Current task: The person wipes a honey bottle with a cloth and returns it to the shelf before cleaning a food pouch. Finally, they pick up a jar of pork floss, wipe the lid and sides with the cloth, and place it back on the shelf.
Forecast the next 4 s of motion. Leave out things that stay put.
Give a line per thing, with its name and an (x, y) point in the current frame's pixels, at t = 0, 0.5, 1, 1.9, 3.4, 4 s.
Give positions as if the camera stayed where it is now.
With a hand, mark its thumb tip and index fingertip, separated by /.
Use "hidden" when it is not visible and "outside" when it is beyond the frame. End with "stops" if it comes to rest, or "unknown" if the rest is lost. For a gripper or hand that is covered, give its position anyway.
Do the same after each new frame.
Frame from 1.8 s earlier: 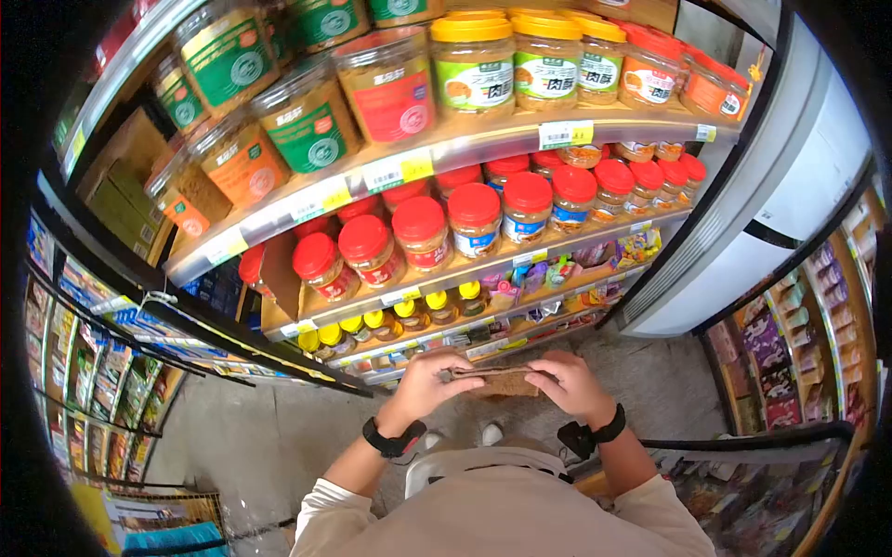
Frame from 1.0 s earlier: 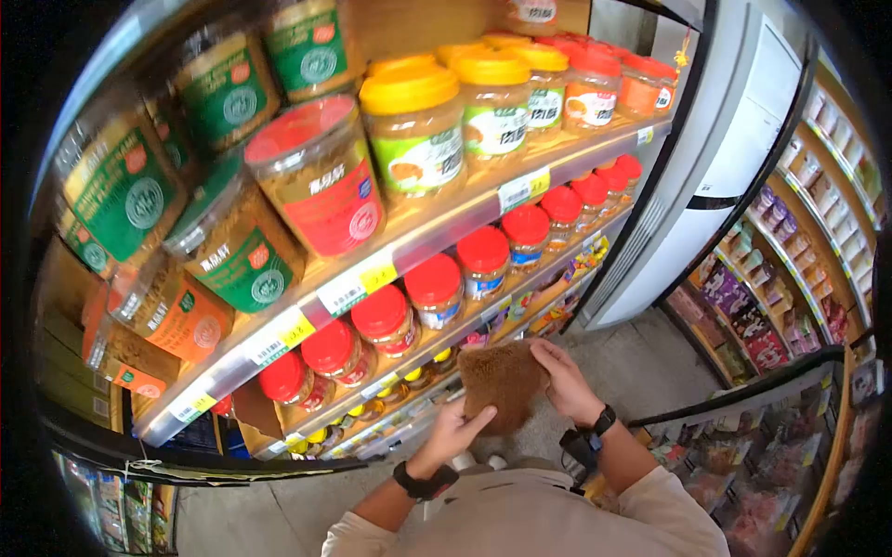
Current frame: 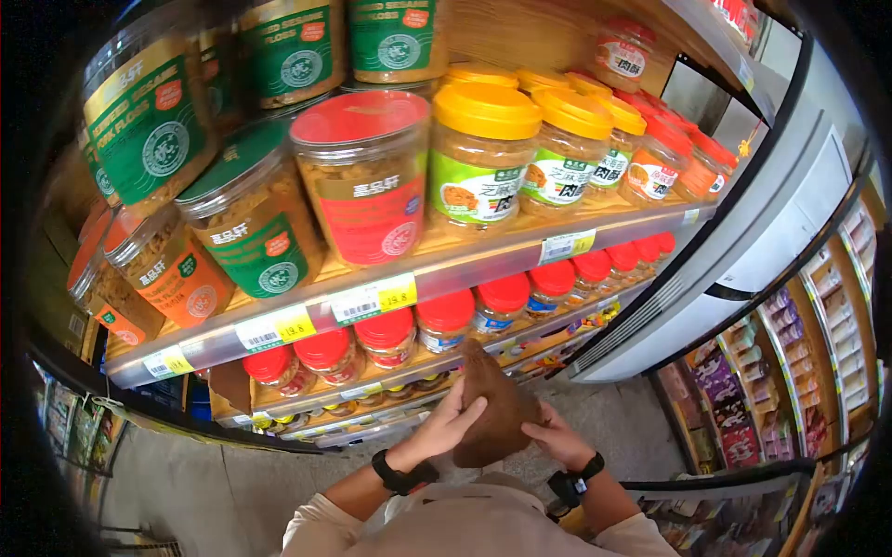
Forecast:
brown cleaning cloth: (495, 411) (534, 391) (528, 396) (534, 411) (512, 422) (506, 426)
left hand: (485, 405)/(479, 367) (515, 419)/(515, 406) (506, 408)/(486, 386) (504, 434)/(489, 403) (478, 446)/(467, 433) (473, 443)/(469, 425)
right hand: (522, 423)/(514, 400) (556, 384)/(550, 366) (552, 401)/(551, 375) (565, 403)/(561, 383) (551, 423)/(555, 409) (545, 421)/(540, 401)

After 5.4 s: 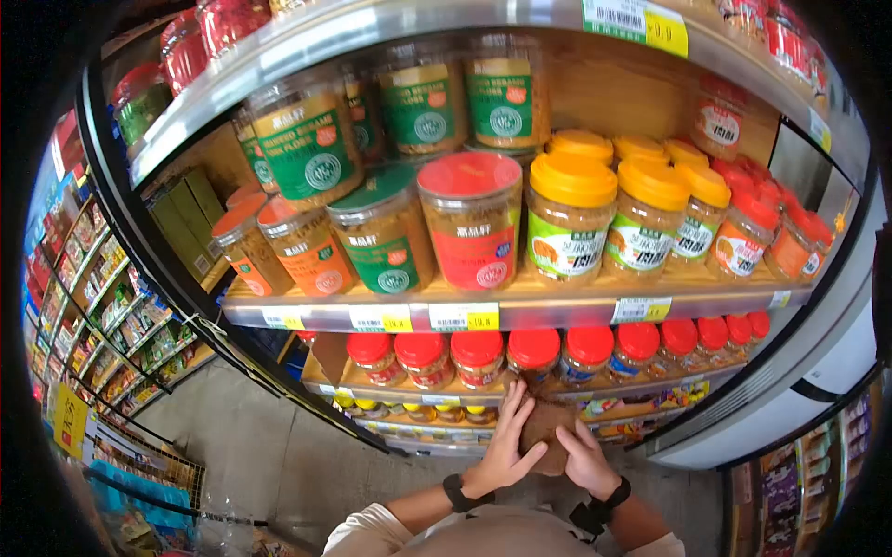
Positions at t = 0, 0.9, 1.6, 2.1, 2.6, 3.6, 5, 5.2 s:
brown cleaning cloth: (548, 429) (594, 423) (626, 417) (626, 331) (601, 301) (667, 403) (536, 427) (427, 427)
pork floss jar with yellow lid and green label: (569, 219) (569, 219) (569, 219) (569, 219) (568, 217) (531, 404) (462, 491) (374, 470)
left hand: (546, 443)/(529, 394) (576, 445)/(565, 401) (628, 444)/(610, 386) (590, 307)/(561, 258) (602, 296)/(577, 245) (548, 427)/(473, 395) (480, 544)/(434, 455) (388, 540)/(375, 452)
right hand: (559, 430)/(550, 410) (606, 438)/(609, 410) (619, 438)/(627, 394) (642, 345)/(636, 253) (621, 300)/(604, 246) (677, 399)/(647, 364) (516, 464)/(498, 428) (431, 464)/(417, 408)

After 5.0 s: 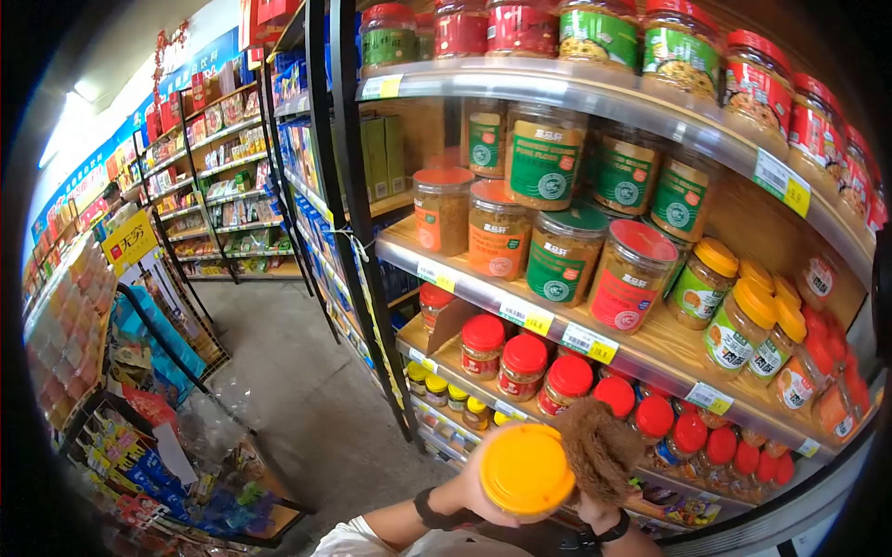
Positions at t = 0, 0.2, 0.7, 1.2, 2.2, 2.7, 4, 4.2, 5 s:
brown cleaning cloth: (601, 450) (528, 408) hidden hidden hidden (265, 500) (371, 439) (404, 423) (407, 416)
pork floss jar with yellow lid and green label: (523, 473) (452, 422) (395, 397) (267, 434) (286, 535) (278, 534) (342, 505) (356, 502) (369, 411)
left hand: (517, 520)/(526, 431) (441, 485)/(472, 410) (396, 419)/(380, 360) (304, 455)/(276, 417) (337, 537)/(262, 524) (315, 534)/(249, 519) (374, 522)/(306, 496) (389, 522)/(322, 493) (388, 439)/(354, 405)
right hand: (571, 473)/(570, 439) (514, 438)/(527, 391) (388, 396)/(383, 381) (287, 431)/(274, 431) (299, 487)/(296, 495) (301, 523)/(258, 490) (380, 421)/(367, 416) (417, 405)/(404, 393) (427, 438)/(414, 434)

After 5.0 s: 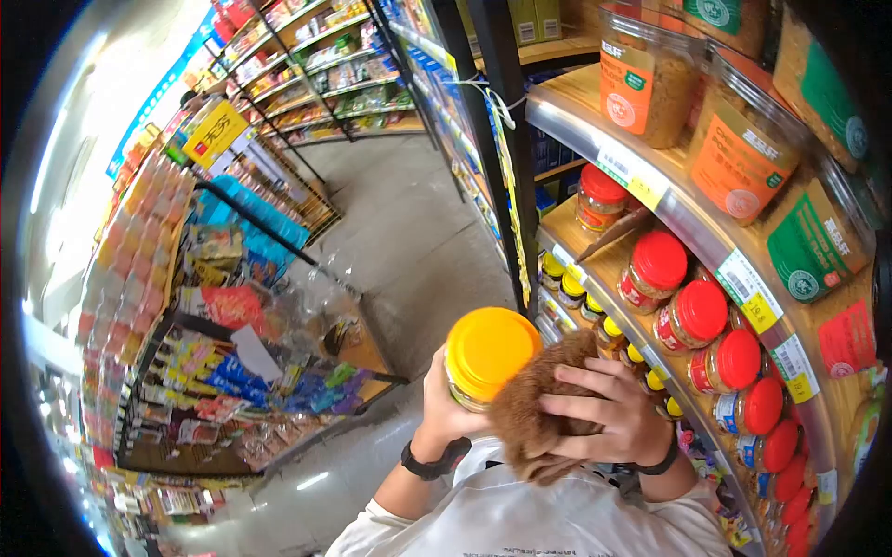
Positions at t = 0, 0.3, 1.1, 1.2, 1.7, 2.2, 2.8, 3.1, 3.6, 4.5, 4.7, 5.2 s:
brown cleaning cloth: (544, 409) (546, 357) (529, 355) (552, 385) (666, 488) (678, 450) (724, 555) outside (745, 549) outside hidden hidden
pork floss jar with yellow lid and green label: (489, 362) (463, 313) (533, 345) (548, 360) (603, 416) (619, 451) (780, 470) hidden hidden hidden hidden hidden
left hand: (507, 405)/(469, 340) (470, 355)/(445, 286) (527, 374)/(544, 313) (537, 398)/(563, 333) (568, 471)/(625, 399) (610, 499)/(684, 415) (765, 501)/(812, 434) unknown
right hand: (562, 448)/(547, 446) (559, 375)/(565, 353) (505, 378)/(528, 335) (520, 406)/(550, 372) (630, 468)/(682, 454) (673, 462)/(656, 430) outside/(743, 547) outside/(750, 540) (756, 552)/(763, 533) outside/(786, 541) unknown

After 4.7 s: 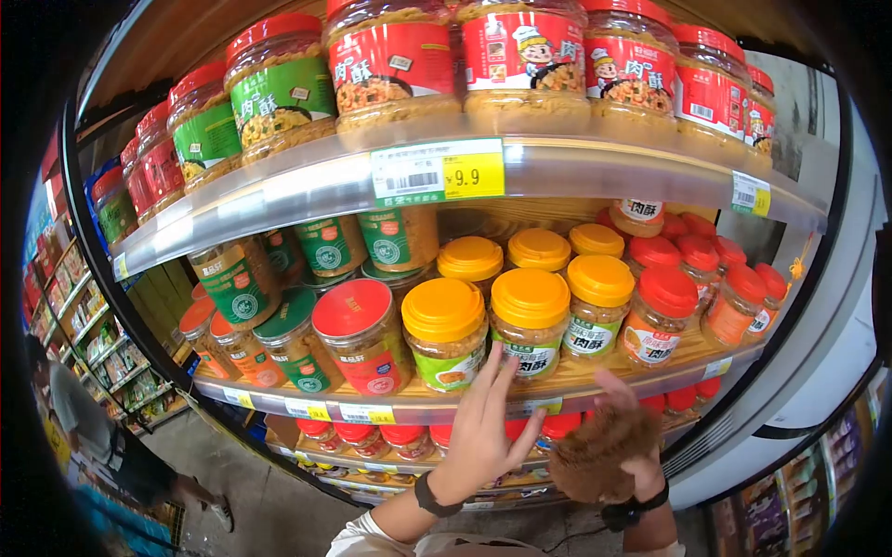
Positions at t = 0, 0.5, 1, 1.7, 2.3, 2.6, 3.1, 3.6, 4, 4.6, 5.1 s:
brown cleaning cloth: (602, 454) (561, 394) (559, 419) (532, 515) (425, 497) (355, 525) (360, 534) (458, 503) (356, 521) (401, 501) (374, 527)
pork floss jar with yellow lid and green label: (528, 326) (527, 322) (544, 329) (480, 455) (394, 508) (361, 520) (357, 513) (348, 510) (360, 526) (363, 510) (356, 508)
left hand: (536, 412)/(512, 362) (528, 422)/(509, 351) (533, 435)/(517, 372) (464, 458)/(436, 395) (389, 532)/(366, 475) (369, 544)/(356, 490) (360, 541)/(341, 486) (354, 537)/(319, 479) outside/(366, 498) (373, 550)/(362, 492) (369, 547)/(359, 488)
right hand: (613, 454)/(609, 374) (560, 394)/(569, 340) (562, 428)/(578, 356) (513, 501)/(514, 451) (418, 526)/(431, 486) (358, 550)/(348, 526) outside/(357, 546) (462, 509)/(471, 486) (359, 544)/(352, 515) (400, 513)/(402, 499) (379, 544)/(383, 530)

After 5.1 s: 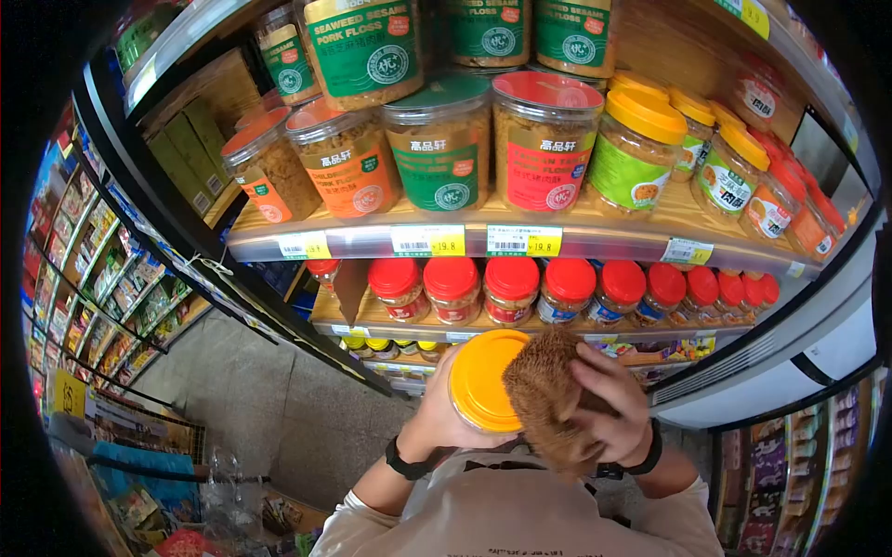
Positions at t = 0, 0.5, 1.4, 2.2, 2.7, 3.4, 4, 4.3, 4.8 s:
brown cleaning cloth: (555, 400) (567, 364) (575, 393) (562, 356) (539, 367) (551, 374) (563, 352) (569, 359) (573, 361)
pork floss jar with yellow lid and green label: (493, 383) (497, 377) (483, 381) (509, 411) (475, 423) (492, 392) (509, 399) (492, 369) (510, 352)
left hand: (516, 436)/(499, 352) (500, 424)/(459, 344) (490, 415)/(445, 346) (505, 478)/(506, 363) (507, 479)/(473, 368) (527, 438)/(519, 366) (504, 465)/(514, 380) (518, 432)/(498, 350) (493, 404)/(457, 332)
right hand: (558, 425)/(573, 401) (584, 383)/(590, 367) (591, 404)/(575, 396) (552, 445)/(540, 358) (548, 387)/(528, 358) (550, 391)/(527, 353) (557, 419)/(545, 352) (534, 405)/(559, 338) (536, 415)/(579, 331)

